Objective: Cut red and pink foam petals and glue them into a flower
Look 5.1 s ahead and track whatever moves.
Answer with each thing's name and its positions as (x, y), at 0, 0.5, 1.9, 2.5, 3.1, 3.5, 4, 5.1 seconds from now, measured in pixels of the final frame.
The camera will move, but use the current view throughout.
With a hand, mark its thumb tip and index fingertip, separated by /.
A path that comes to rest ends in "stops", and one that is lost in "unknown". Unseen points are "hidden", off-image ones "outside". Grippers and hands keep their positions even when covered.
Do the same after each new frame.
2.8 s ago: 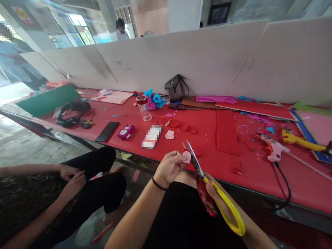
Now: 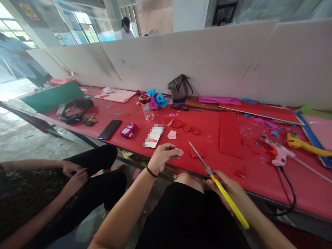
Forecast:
yellow and red handled scissors: (214, 180) (222, 156) stops
red petal cutout: hidden hidden (185, 155) (188, 153) (187, 152) (188, 152) (199, 146) (197, 149)
left hand: (181, 152)/(176, 150) (182, 152)/(178, 147) (186, 153)/(184, 154) (188, 155)/(186, 157) (188, 155)/(185, 157) (182, 152)/(184, 155) (194, 149)/(195, 149) (179, 155)/(179, 148)
right hand: (205, 178)/(207, 174) (219, 157)/(222, 152) (189, 158)/(186, 155) (192, 156)/(189, 156) (190, 158)/(188, 159) (188, 157)/(189, 156) (199, 150)/(200, 151) (198, 153)/(199, 153)

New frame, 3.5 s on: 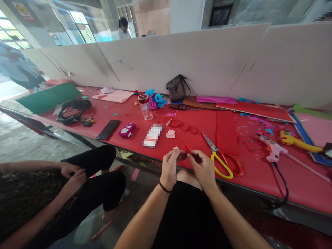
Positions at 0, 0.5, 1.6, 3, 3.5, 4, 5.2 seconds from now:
small pink petal template: (176, 149) hidden (177, 149) (188, 152) stops
red petal cutout: (187, 150) (197, 144) (196, 148) hidden hidden hidden hidden
folded red petal piece: (195, 149) (195, 149) (195, 149) (197, 156) (195, 156) (195, 157) (196, 155)
left hand: (181, 150)/(183, 153) (193, 147)/(194, 148) (178, 154)/(178, 147) (190, 152)/(185, 148) (190, 150)/(187, 152) (189, 154)/(187, 154) (187, 149)/(188, 154)
right hand: (187, 155)/(187, 154) (197, 148)/(198, 149) (197, 151)/(197, 151) (192, 154)/(194, 152) stops

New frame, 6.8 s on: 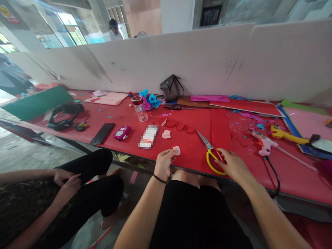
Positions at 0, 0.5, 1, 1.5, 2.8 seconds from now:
yellow and red handled scissors: (213, 152) (205, 175) (200, 174) (199, 173) (202, 158)
small pink petal template: (177, 150) (177, 140) (183, 147) stops
folded red petal piece: (182, 151) (182, 138) (185, 144) (186, 145) (179, 154)
left hand: (180, 150)/(176, 152) (178, 140)/(175, 142) (185, 147)/(182, 150) (183, 147)/(180, 149) (182, 149)/(180, 150)
right hand: (217, 159)/(216, 151) (208, 188)/(202, 176) (197, 176)/(192, 179) (196, 176)/(193, 170) (191, 162)/(197, 154)

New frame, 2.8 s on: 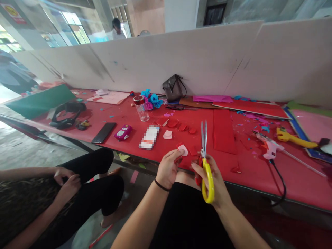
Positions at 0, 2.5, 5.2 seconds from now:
yellow and red handled scissors: (205, 161) (213, 190) hidden
small pink petal template: (183, 150) (181, 159) (182, 154)
folded red petal piece: (181, 156) (177, 162) (180, 158)
left hand: (184, 151)/(182, 152) (186, 160)/(179, 158) (185, 151)/(181, 154)
right hand: (193, 164)/(199, 156) (205, 196)/(200, 188) unknown

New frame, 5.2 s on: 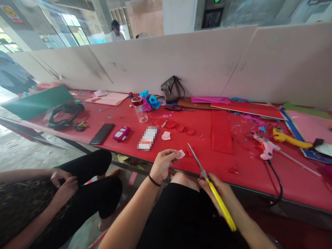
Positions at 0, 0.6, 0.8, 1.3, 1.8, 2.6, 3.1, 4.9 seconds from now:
small pink petal template: (180, 154) (183, 150) (178, 148) (172, 146) (172, 147) (172, 148) (167, 139) (170, 139)
folded red petal piece: (177, 158) (187, 148) (191, 133) hidden hidden hidden hidden hidden
folded red strip: (189, 153) (189, 153) (189, 153) (190, 150) (191, 150) (189, 150) (190, 149) (192, 146)
left hand: (182, 152)/(179, 155) (185, 151)/(184, 149) (178, 151)/(179, 147) (171, 150)/(175, 145) (162, 164)/(167, 168) (172, 147)/(172, 147) (164, 138)/(166, 138) unknown

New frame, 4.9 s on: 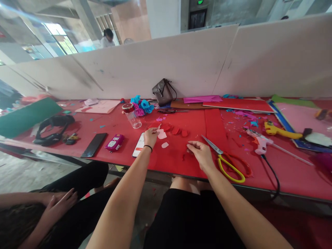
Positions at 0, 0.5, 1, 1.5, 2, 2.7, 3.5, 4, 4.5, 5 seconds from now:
larger pink petal template: hidden (162, 136) (162, 136) (162, 136) (162, 136) (162, 136) (162, 136) (162, 136) (183, 154) (184, 153)
folded red strip: (188, 149) (187, 145) (186, 147) (188, 152) (179, 156) (183, 154) (185, 149) (190, 147) (188, 156) (189, 158)
right hand: (188, 145)/(187, 143) (189, 144)/(189, 141) (188, 152)/(191, 147) (188, 156)/(188, 155) (193, 155)/(194, 156) (188, 156)/(192, 150) (189, 149)/(190, 148) (193, 146)/(194, 147) (186, 150)/(185, 150) (188, 151)/(187, 150)

